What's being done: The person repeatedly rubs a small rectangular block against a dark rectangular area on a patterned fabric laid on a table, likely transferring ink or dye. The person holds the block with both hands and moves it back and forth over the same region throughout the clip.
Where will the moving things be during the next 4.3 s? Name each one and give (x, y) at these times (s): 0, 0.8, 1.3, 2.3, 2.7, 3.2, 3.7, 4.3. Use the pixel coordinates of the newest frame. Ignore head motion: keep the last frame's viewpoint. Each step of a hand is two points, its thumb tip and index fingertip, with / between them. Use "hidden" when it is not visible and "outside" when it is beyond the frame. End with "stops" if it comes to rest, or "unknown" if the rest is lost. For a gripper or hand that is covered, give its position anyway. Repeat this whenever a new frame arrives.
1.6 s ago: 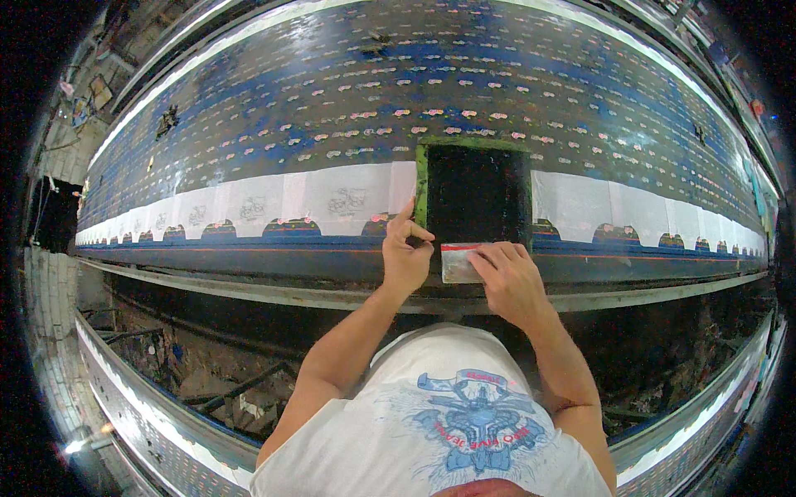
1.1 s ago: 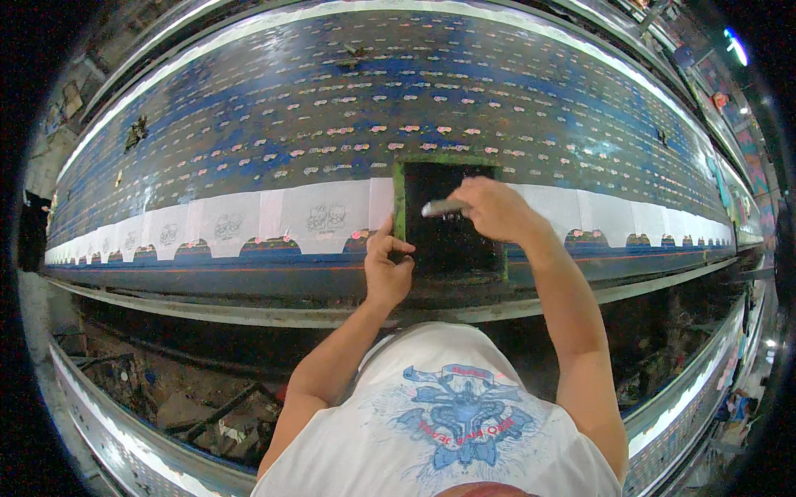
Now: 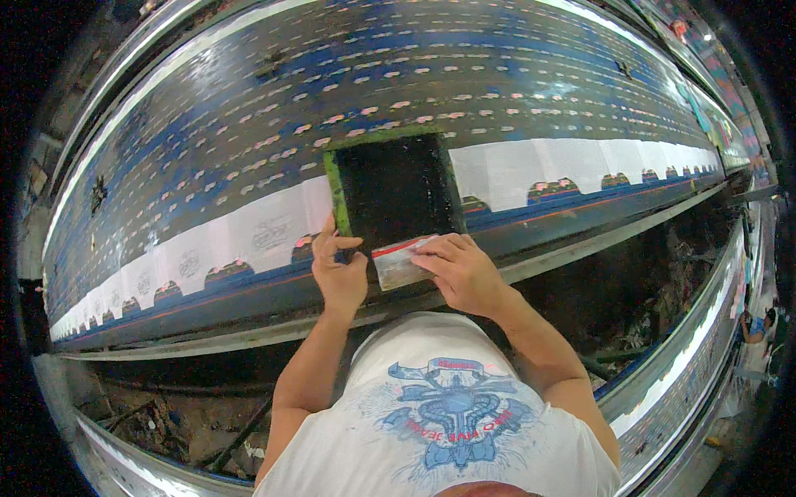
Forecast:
green-framed black printing screen: (396, 203) (498, 184) (501, 189) (506, 180) (565, 170) (575, 172) (579, 175) (582, 170)
small squeegee with red stripe: (407, 262) (517, 235) (503, 166) (518, 231) (578, 218) (600, 211) (582, 153) (592, 196)
left hand: (360, 254)/(359, 243) (462, 227)/(466, 218) (466, 226)/(470, 218) (467, 227)/(473, 222) (529, 211)/(536, 207) (552, 208)/(557, 202) (555, 206)/(560, 201) (560, 209)/(566, 205)
right hand: (439, 276)/(417, 258) (534, 244)/(524, 231) (522, 169)/(507, 163) (539, 244)/(525, 226) (591, 229)/(586, 215) (608, 220)/(602, 207) (596, 156)/(584, 151) (607, 201)/(592, 189)

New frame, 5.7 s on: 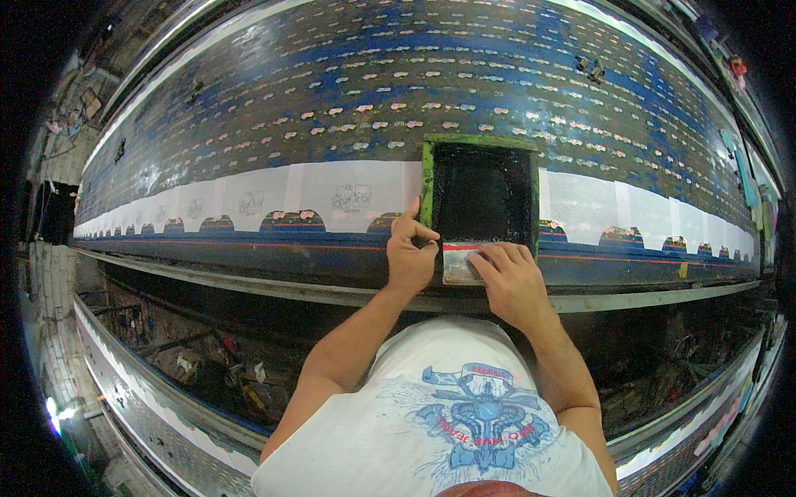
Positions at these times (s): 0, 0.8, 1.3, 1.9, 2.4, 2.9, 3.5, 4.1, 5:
green-framed black printing screen: (481, 205) (484, 214) (481, 204) (558, 207) (576, 213) (578, 221) (578, 214) (588, 212) (645, 223)
small squeegee with red stripe: (473, 263) (483, 178) (472, 259) (557, 265) (585, 268) (587, 202) (584, 229) (589, 263) (656, 267)
left hand: (431, 243)/(433, 238) (439, 251)/(440, 249) (434, 246)/(436, 242) (507, 243)/(512, 240) (533, 246)/(536, 242) (533, 231)/(536, 220) (536, 238)/(540, 223) (543, 248)/(548, 236) (617, 250)/(622, 244)
right hand: (491, 276)/(476, 257) (504, 187)/(484, 171) (493, 277)/(476, 253) (575, 284)/(570, 262) (597, 283)/(592, 266) (607, 208)/(596, 198) (603, 240)/(589, 224) (605, 278)/(604, 263) (663, 274)/(660, 265)

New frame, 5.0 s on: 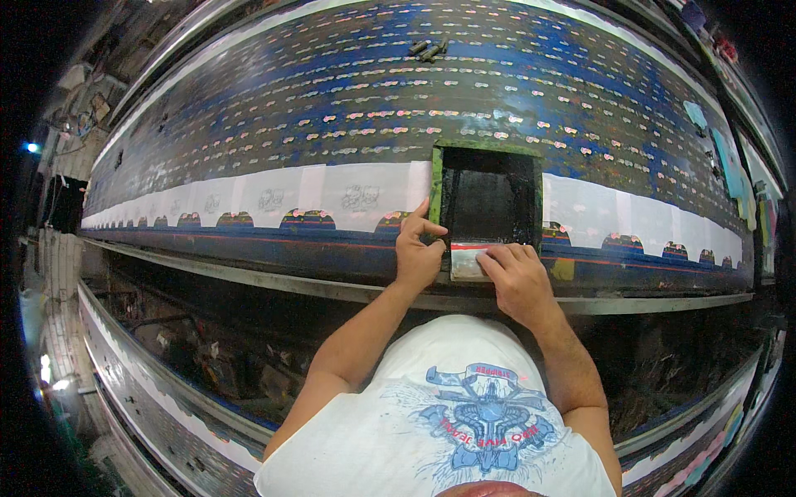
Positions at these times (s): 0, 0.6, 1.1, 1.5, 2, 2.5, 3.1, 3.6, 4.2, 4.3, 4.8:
green-framed black printing screen: (488, 209) (487, 210) (491, 209) (487, 209) (576, 218) (581, 220) (582, 225) (582, 221) (599, 221) (618, 222) (646, 232)
small squeegee with red stripe: (479, 262) (490, 169) (482, 256) (482, 263) (572, 270) (585, 271) (587, 176) (585, 239) (601, 272) (618, 271) (655, 275)
left hand: (440, 242)/(442, 234) (446, 244)/(451, 240) (447, 248)/(451, 245) (444, 246)/(446, 242) (530, 251)/(534, 248) (541, 251)/(543, 248) (538, 238)/(540, 222) (540, 241)/(542, 224) (556, 255)/(562, 244) (579, 254)/(585, 245) (617, 258)/(621, 249)
right hand: (495, 272)/(485, 259) (514, 176)/(494, 163) (504, 269)/(485, 248) (506, 282)/(497, 260) (588, 288)/(586, 269) (596, 283)/(592, 267) (604, 185)/(592, 173) (603, 250)/(589, 234) (615, 287)/(613, 270) (629, 286)/(628, 269) (661, 288)/(662, 275)

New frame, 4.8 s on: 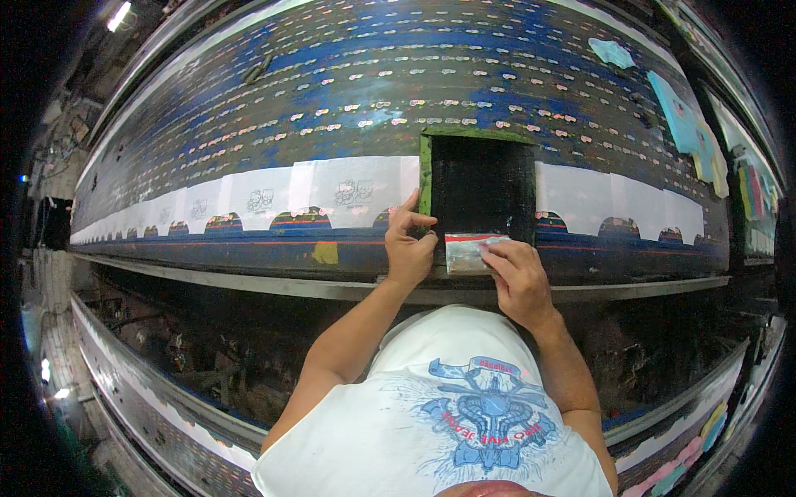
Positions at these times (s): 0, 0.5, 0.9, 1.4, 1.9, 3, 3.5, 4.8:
green-framed black printing screen: (479, 199) (481, 196) (479, 199) (482, 200) (519, 198) (577, 209) (579, 213) (637, 212)
small squeegee with red stripe: (476, 253) (486, 225) (482, 160) (479, 254) (515, 258) (588, 236) (580, 166) (638, 260)
left hand: (430, 236)/(431, 224) (436, 235)/(439, 226) (441, 235)/(444, 232) (443, 237)/(444, 231) (470, 238)/(473, 234) (537, 236)/(540, 228) (534, 229)/(537, 213) (601, 242)/(609, 231)
right hand: (495, 272)/(485, 253) (510, 223)/(495, 215) (507, 165)/(485, 153) (501, 265)/(481, 246) (539, 274)/(528, 252) (605, 238)/(593, 228) (595, 175)/(579, 163) (649, 273)/(646, 256)

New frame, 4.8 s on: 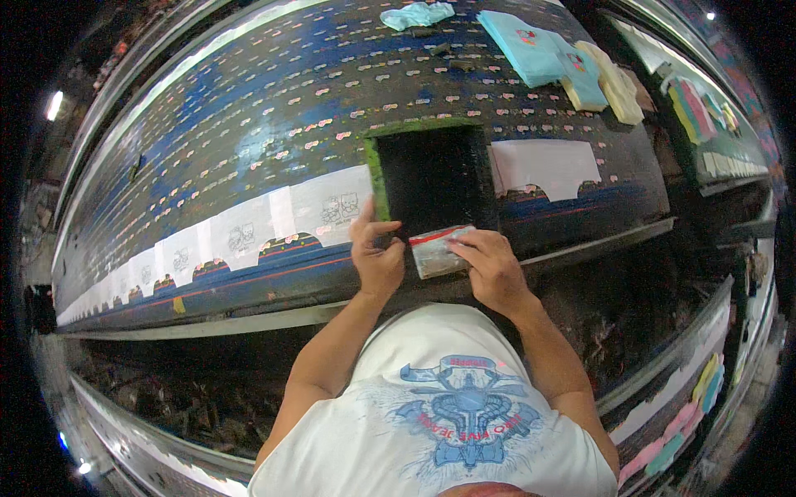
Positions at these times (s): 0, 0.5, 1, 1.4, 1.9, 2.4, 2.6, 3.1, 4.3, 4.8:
green-framed black printing screen: (433, 191) (462, 189) (466, 192) (465, 193) (461, 188) (530, 177) (551, 174) stops
small squeegee with red stripe: (444, 251) (473, 243) (456, 163) (458, 176) (468, 241) (542, 229) (564, 225) (570, 221) (563, 200) (565, 223)
left hand: (395, 242)/(396, 227) (423, 235)/(424, 221) (427, 233)/(428, 222) (431, 237)/(433, 229) (423, 236)/(425, 228) (495, 222)/(501, 217) (518, 218)/(523, 212) (523, 217)/(526, 209) (524, 219)/(528, 212) (518, 216)/(519, 211)
right hand: (475, 262)/(454, 244) (492, 254)/(478, 238) (478, 161)/(461, 156) (484, 178)/(459, 170) (490, 254)/(470, 236) (566, 242)/(554, 224) (583, 237)/(574, 222) (586, 225)/(576, 213) (583, 204)/(567, 194) (591, 229)/(594, 198)

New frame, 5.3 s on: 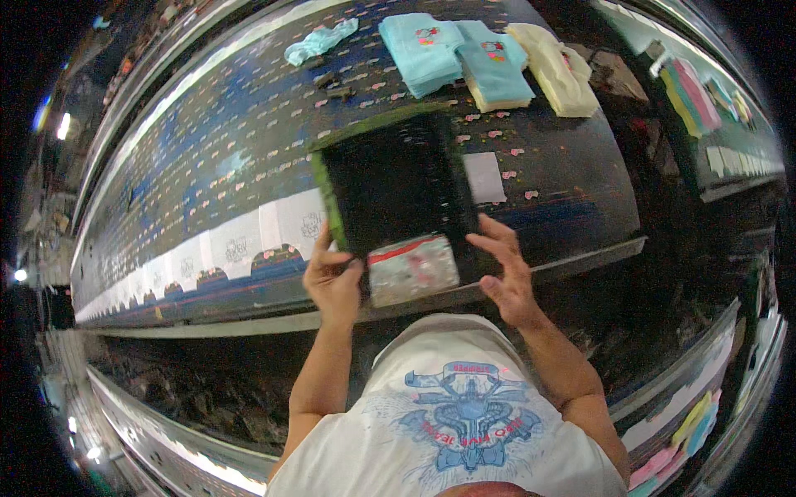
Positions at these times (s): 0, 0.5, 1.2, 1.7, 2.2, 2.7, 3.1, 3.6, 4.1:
green-framed black printing screen: (398, 203) (285, 271) (390, 243) (599, 252) (679, 257) (721, 249) (734, 272) (742, 296) (731, 350)
small squeegee with red stripe: (413, 270) (296, 334) (379, 313) (561, 301) (656, 278) (708, 261) (724, 276) (736, 289) (730, 330)
left hand: (354, 264)/(344, 262) (262, 329)/(250, 330) (328, 283)/(317, 282) (507, 254)/(508, 241) (627, 234)/(632, 220) (690, 230)/(694, 221) (718, 249)/(721, 244) (732, 267)/(736, 265) (730, 326)/(734, 329)
right hand: (478, 284)/(470, 234) (350, 358)/(329, 311) (433, 354)/(439, 311) (594, 356)/(620, 324) (672, 334)/(685, 308) (718, 303)/(724, 291) (728, 310)/(730, 308) (735, 317)/(739, 320) (730, 337)/(723, 354)

